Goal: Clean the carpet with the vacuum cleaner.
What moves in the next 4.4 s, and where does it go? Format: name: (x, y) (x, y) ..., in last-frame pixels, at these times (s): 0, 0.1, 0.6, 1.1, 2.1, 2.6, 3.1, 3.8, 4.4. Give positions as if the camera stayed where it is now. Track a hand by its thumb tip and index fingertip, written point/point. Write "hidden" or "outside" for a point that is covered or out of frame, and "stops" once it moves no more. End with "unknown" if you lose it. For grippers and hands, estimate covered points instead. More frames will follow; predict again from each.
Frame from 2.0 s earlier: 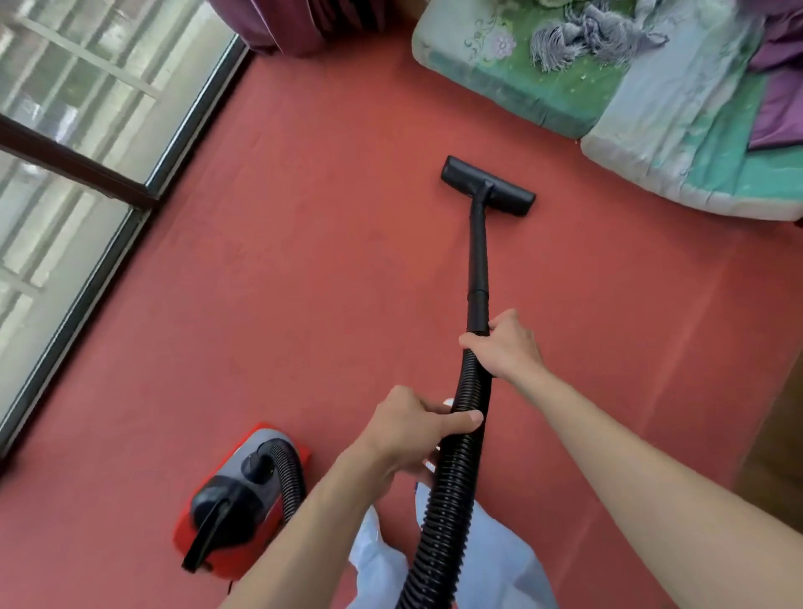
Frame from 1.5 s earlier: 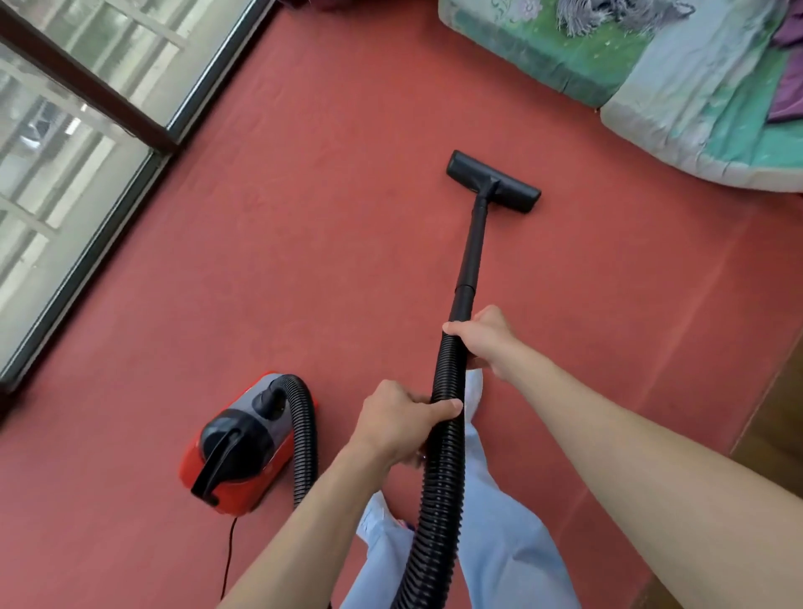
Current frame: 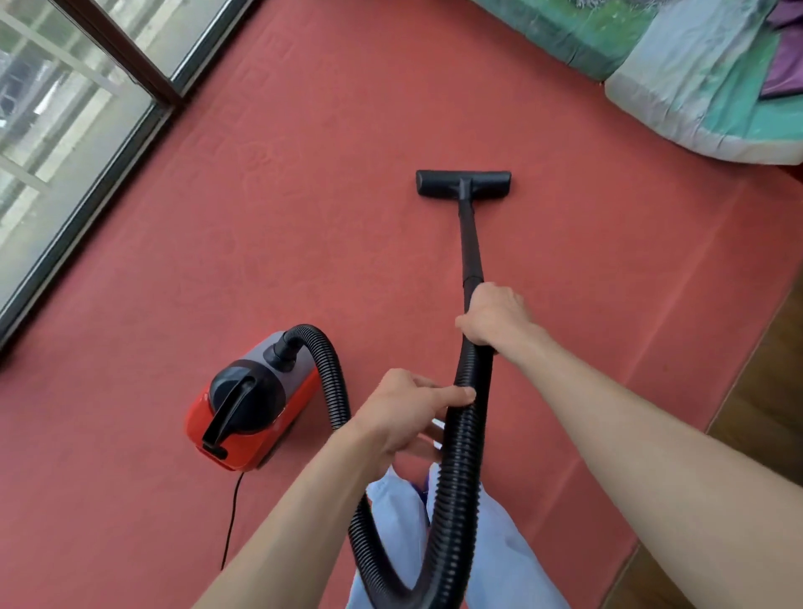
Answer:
black vacuum hose with wand and floor nozzle: (473, 289) (480, 279) (502, 345) (444, 455) outside outside (395, 518) outside outside
left hand: (477, 397)/(471, 416) (499, 389)/(488, 401) (489, 495)/(488, 463) outside/(396, 553) outside outside outside/(360, 554) outside outside
right hand: (469, 324)/(484, 307) (476, 314)/(493, 292) (496, 373)/(506, 374) (440, 472)/(443, 458) outside (367, 576)/(378, 568) (399, 484)/(413, 486) (451, 588)/(453, 578) outside/(461, 594)

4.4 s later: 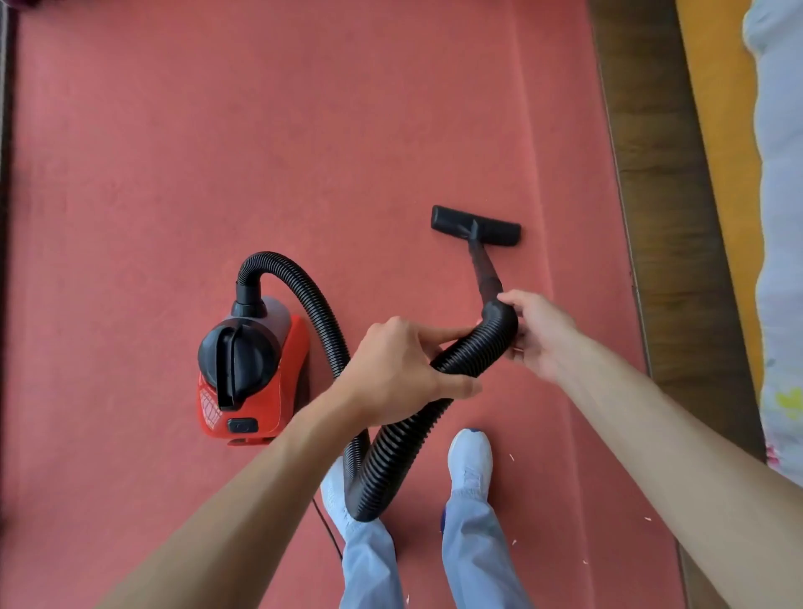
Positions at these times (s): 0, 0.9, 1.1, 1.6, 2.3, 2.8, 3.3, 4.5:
black vacuum hose with wand and floor nozzle: (497, 308) (460, 334) (464, 389) (461, 430) (486, 446) (415, 462) outside outside
left hand: (478, 381)/(480, 328) (457, 433)/(455, 378) (457, 514)/(456, 425) (451, 607)/(444, 539) (462, 590)/(452, 527) (370, 596)/(367, 567) outside outside
right hand: (494, 300)/(491, 307) (438, 340)/(442, 347) (443, 390)/(448, 393) (435, 451)/(447, 446) (462, 455)/(468, 442) (409, 469)/(428, 440) outside outside

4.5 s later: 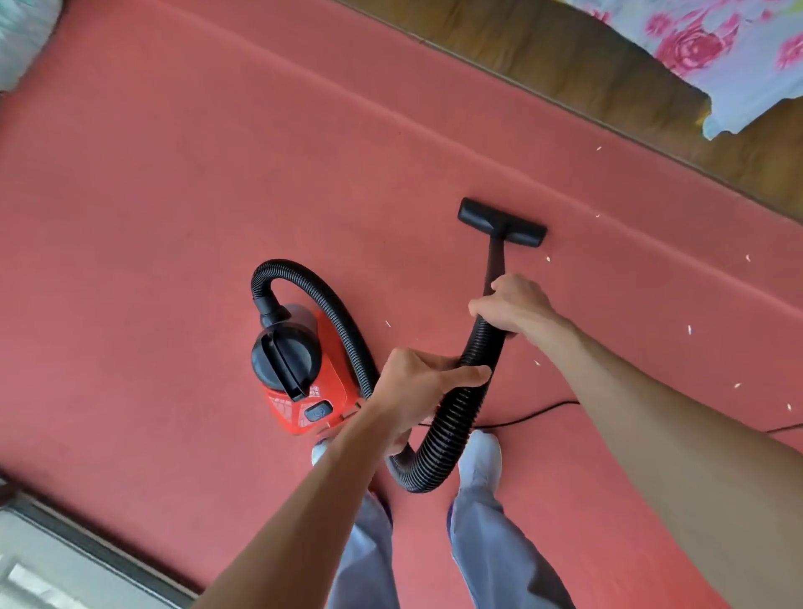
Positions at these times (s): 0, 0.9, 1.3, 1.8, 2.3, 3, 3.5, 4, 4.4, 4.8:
black vacuum hose with wand and floor nozzle: (493, 296) (456, 323) (446, 335) (425, 361) (339, 443) (343, 446) (410, 401) (512, 417) (535, 380) (559, 374)
left hand: (489, 381)/(485, 382) (438, 412)/(436, 419) (413, 430)/(414, 433) (383, 468)/(394, 463) (285, 576)/(308, 547) (310, 567)/(304, 556) (393, 489)/(401, 428) (483, 501)/(505, 449) (528, 452)/(530, 415) (546, 435)/(550, 402)
right hand: (475, 310)/(487, 298) (445, 333)/(460, 322) (432, 344)/(453, 332) (415, 367)/(434, 344) (332, 430)/(338, 426) (344, 425)/(350, 418) (404, 389)/(408, 387) (502, 410)/(505, 406) (520, 372)/(525, 378) (541, 373)/(542, 376)

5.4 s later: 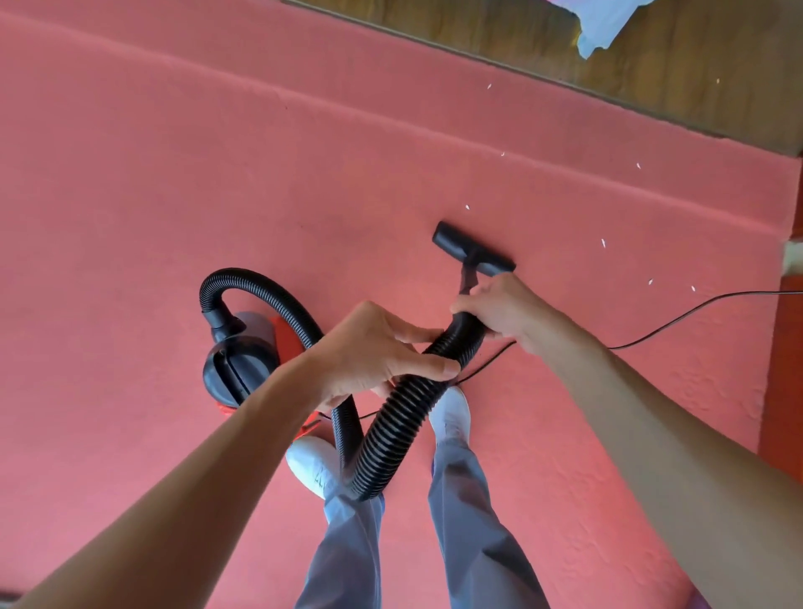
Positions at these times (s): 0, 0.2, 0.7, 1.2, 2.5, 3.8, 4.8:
black vacuum hose with wand and floor nozzle: (468, 316) (467, 288) (493, 302) (492, 306) (450, 422) (558, 399) (432, 485)
left hand: (452, 373)/(454, 341) (471, 348)/(457, 320) (479, 364)/(476, 335) (503, 379)/(487, 346) (413, 520)/(433, 480) (539, 494)/(552, 462) (391, 607)/(407, 597)
right hand: (454, 312)/(463, 314) (450, 286)/(464, 287) (475, 302)/(487, 305) (474, 314)/(486, 307) (441, 417)/(448, 421) (535, 404)/(542, 396) (403, 481)/(420, 477)

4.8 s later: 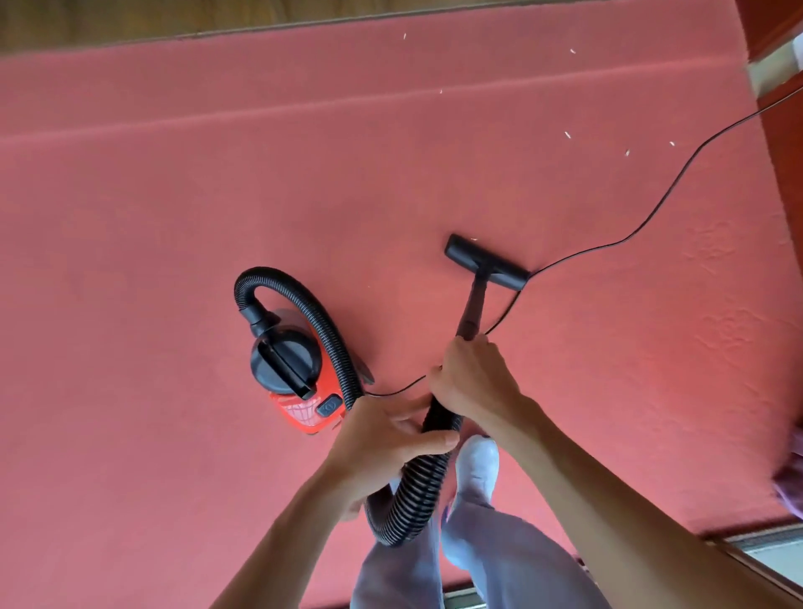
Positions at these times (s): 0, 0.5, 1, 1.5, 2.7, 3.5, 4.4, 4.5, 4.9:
black vacuum hose with wand and floor nozzle: (463, 342) (484, 321) (468, 315) (475, 312) (575, 142) (609, 124) (597, 130) (584, 133) (480, 157)
left hand: (459, 439)/(465, 411) (508, 402)/(492, 367) (490, 392)/(474, 359) (478, 391)/(472, 351) (583, 183)/(583, 164) (608, 163)/(591, 160) (611, 170)/(584, 171) (599, 178)/(573, 180) (500, 206)/(486, 215)
right hand: (441, 361)/(458, 359) (462, 337)/(479, 342) (442, 328)/(461, 334) (461, 328)/(474, 330) (553, 157)/(555, 162) (586, 141)/(596, 154) (577, 142)/(583, 151) (562, 147)/(566, 156) (467, 176)/(472, 172)

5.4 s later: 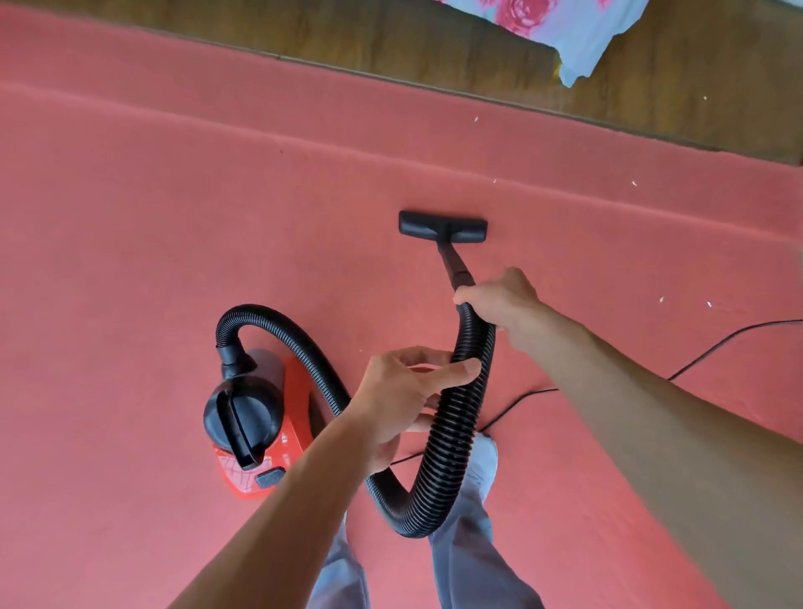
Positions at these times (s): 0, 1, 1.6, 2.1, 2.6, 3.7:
black vacuum hose with wand and floor nozzle: (467, 294) (572, 214) (547, 247) (549, 249) (562, 264) (554, 110)
left hand: (481, 368)/(468, 372) (610, 279)/(577, 282) (579, 319)/(547, 324) (581, 319)/(545, 320) (585, 336)/(558, 333) (582, 163)/(556, 178)
right hand: (453, 297)/(474, 293) (555, 226)/(562, 234) (535, 276)/(533, 266) (541, 273)/(539, 268) (553, 287)/(560, 277) (539, 133)/(543, 137)

